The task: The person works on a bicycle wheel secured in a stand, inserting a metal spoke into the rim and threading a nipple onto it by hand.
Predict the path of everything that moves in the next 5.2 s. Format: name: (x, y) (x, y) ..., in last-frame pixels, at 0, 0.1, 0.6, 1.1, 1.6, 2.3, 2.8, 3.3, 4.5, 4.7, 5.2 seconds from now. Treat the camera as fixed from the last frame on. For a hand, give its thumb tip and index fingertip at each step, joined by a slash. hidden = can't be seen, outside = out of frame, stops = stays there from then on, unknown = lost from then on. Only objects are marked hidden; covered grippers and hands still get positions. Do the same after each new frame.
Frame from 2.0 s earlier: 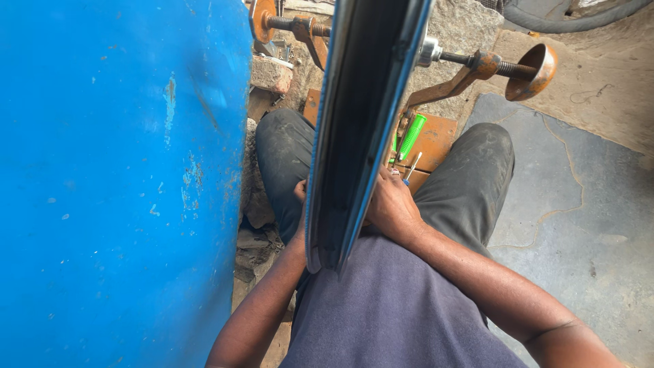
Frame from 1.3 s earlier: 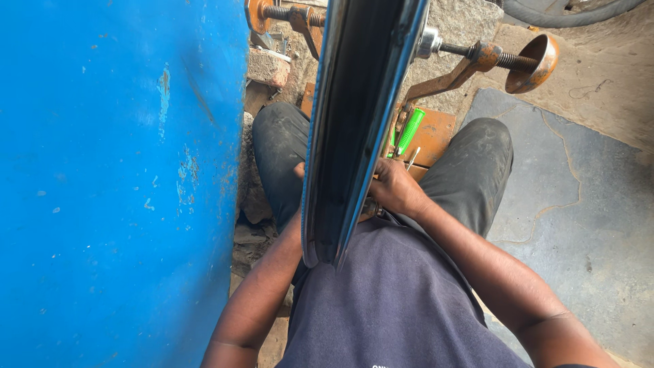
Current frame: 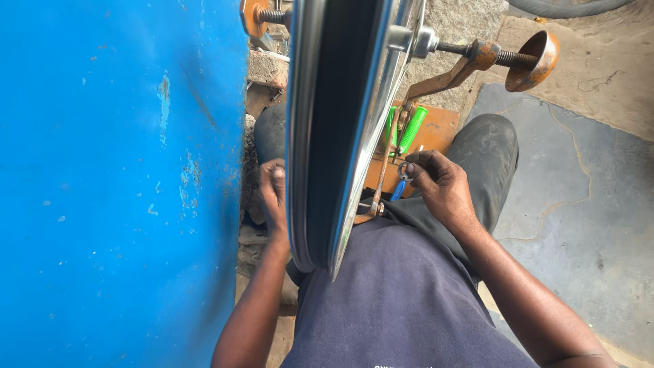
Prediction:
bicycle wheel: (339, 128) (336, 126) (329, 130) (330, 133) (333, 133) (334, 134) (327, 133) (336, 134) (339, 127) (342, 128) (344, 131)
small round metal spoke wrench: (406, 172) (406, 172) (406, 178) (401, 185) hidden hidden (388, 184) (372, 175) hidden hidden hidden
left hand: (281, 175)/(291, 172) (293, 175)/(294, 172) (326, 229)/(318, 218) (334, 249)/(316, 219) (331, 241)/(325, 221) (335, 247)/(315, 214) (343, 273)/(326, 255) (319, 223)/(311, 195) (337, 187)/(334, 164) (334, 192)/(329, 169) (336, 195)/(329, 170)
right hand: (409, 167)/(409, 160) (409, 168)/(408, 162) (410, 174)/(408, 169) (404, 181)/(401, 176) (381, 213)/(384, 207) (387, 201)/(392, 197) (393, 188)/(387, 173) (373, 173)/(375, 158) (349, 181)/(345, 172) (360, 173)/(358, 156) (347, 181)/(356, 160)

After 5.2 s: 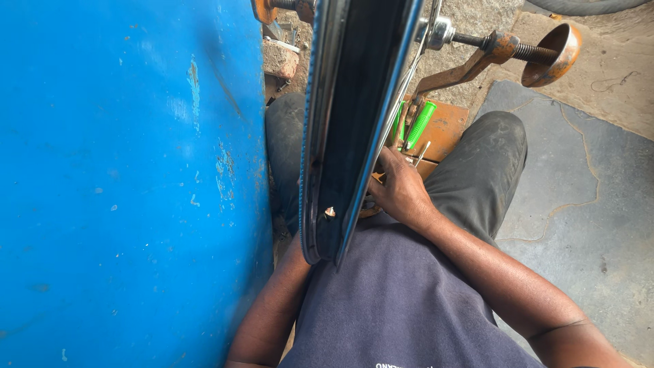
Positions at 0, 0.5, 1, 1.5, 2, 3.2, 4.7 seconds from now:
bicycle wheel: (356, 123) (355, 123) (356, 123) (352, 127) (359, 128) (357, 128) (374, 126)
left hand: (346, 188)/(339, 163) (343, 193)/(336, 169) (342, 189)/(333, 163) (326, 220)/(310, 188) (329, 224)/(315, 197) (337, 222)/(320, 194) (340, 174)/(334, 166)
right hand: (357, 175)/(367, 153) (360, 184)/(363, 163) (358, 184)/(360, 172) (371, 185)/(368, 181) (357, 198)/(352, 189) (359, 196)/(353, 188) (373, 191)/(376, 180)

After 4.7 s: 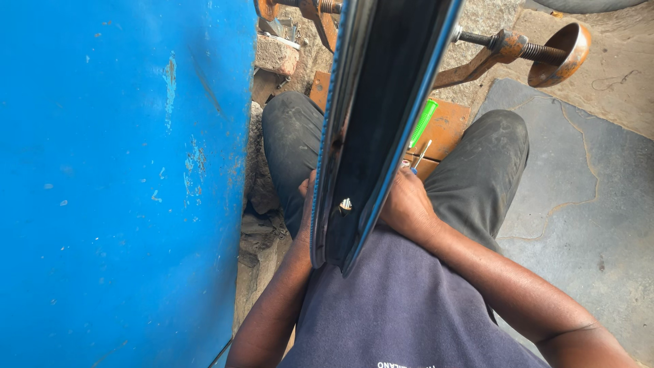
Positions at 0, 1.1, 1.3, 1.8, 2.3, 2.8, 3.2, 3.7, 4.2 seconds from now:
bicycle wheel: (376, 125) (380, 126) (380, 126) (372, 124) (354, 126) (358, 128) (350, 128) stops
small round metal spoke wrench: hidden hidden hidden (414, 174) (413, 200) stops
left hand: (341, 173)/(334, 164) (346, 183)/(340, 160) (345, 186)/(342, 129) (311, 165)/(338, 154) (317, 179)/(309, 164) (326, 212)/(323, 199) (328, 224)/(327, 216) (334, 233)/(326, 213) (340, 243)/(325, 211)
right hand: (374, 190)/(377, 180) (375, 175)/(374, 173) (396, 161)/(393, 159) (419, 170)/(413, 163) (413, 189)/(411, 190) stops

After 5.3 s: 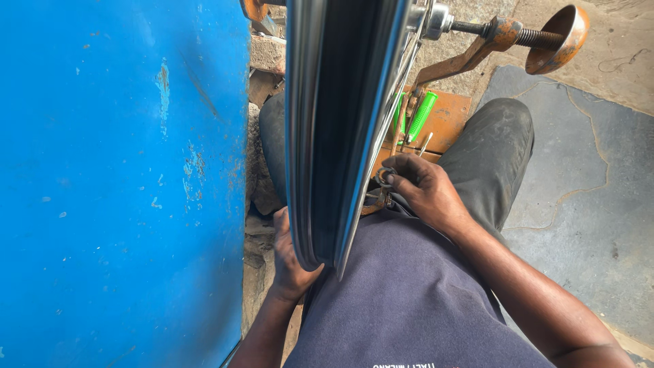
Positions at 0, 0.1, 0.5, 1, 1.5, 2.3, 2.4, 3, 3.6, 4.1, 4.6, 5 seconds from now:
bicycle wheel: (342, 125) (343, 125) (351, 124) (351, 121) (354, 123) (353, 124) (354, 124) (357, 125) (351, 125) (346, 122) (348, 123) (342, 124)
small round metal spoke wrench: (386, 177) (379, 176) hidden hidden hidden hidden hidden hidden hidden (391, 156) (414, 166) (399, 196)
left hand: (338, 240)/(332, 227) (335, 235)/(333, 228) (326, 217)/(317, 196) (348, 188)/(350, 177) (347, 168)/(350, 162) (343, 199)/(344, 197) (344, 198)/(345, 197) (344, 197)/(345, 199) (335, 182)/(342, 191) (325, 299)/(318, 248) (310, 226)/(302, 230) (317, 228)/(306, 235)
right hand: (389, 177)/(386, 163) (382, 177)/(379, 165) (377, 166)/(372, 155) (364, 180)/(363, 156) (360, 180)/(365, 166) (365, 184)/(362, 180) (365, 182)/(362, 176) (368, 193)/(371, 192) (359, 185)/(364, 180) (392, 146)/(393, 144) (413, 166)/(415, 164) (404, 193)/(397, 188)

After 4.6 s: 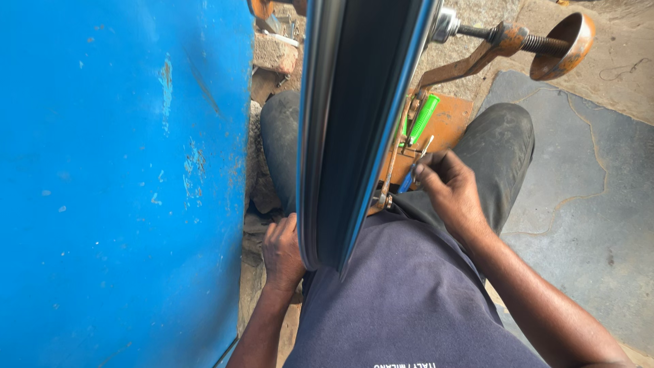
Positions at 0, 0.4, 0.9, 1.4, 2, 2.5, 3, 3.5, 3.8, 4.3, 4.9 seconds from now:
bicycle wheel: (353, 125) (347, 125) (341, 126) (338, 126) (342, 127) (335, 126) (341, 126) (335, 126) (346, 125) (355, 124) (346, 125)
small round metal spoke wrench: (418, 169) (402, 198) (402, 200) hidden hidden hidden hidden (378, 181) (375, 184) hidden hidden
left hand: (312, 227)/(304, 230) (319, 229)/(308, 235) (326, 232)/(316, 240) (337, 234)/(323, 226) (339, 239)/(326, 230) (337, 247)/(319, 227) (343, 246)/(324, 226) (333, 251)/(330, 242) (342, 225)/(341, 207) (344, 206)/(349, 196) (342, 188)/(349, 181)
right hand: (417, 169)/(419, 167) (407, 195)/(400, 190) (405, 197)/(399, 192) (398, 198)/(398, 193) (395, 201)/(396, 196) (395, 200)/(396, 196) (397, 200)/(396, 197) (384, 184)/(379, 168) (373, 181)/(369, 169) (366, 187)/(367, 172) (357, 183)/(349, 179)

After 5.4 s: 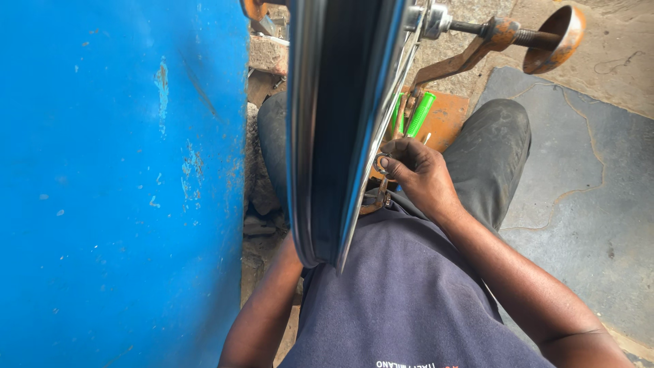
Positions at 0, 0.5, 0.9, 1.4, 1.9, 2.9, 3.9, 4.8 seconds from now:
bicycle wheel: (339, 125) (348, 124) (360, 126) (364, 126) (353, 128) (369, 125) stops
left hand: (336, 196)/(342, 190) (338, 199)/(345, 194) (334, 183)/(342, 179) (332, 180)/(339, 176) (343, 179)/(353, 177) (337, 181)/(344, 180) (337, 178)/(346, 177) (328, 163)/(342, 158)
right hand: (384, 162)/(384, 155) (366, 173)/(368, 165) (362, 186)/(370, 179) (370, 176)/(370, 175) (387, 154)/(391, 143) (370, 180)/(375, 172) (376, 186)/(373, 181) (378, 175)/(379, 171)

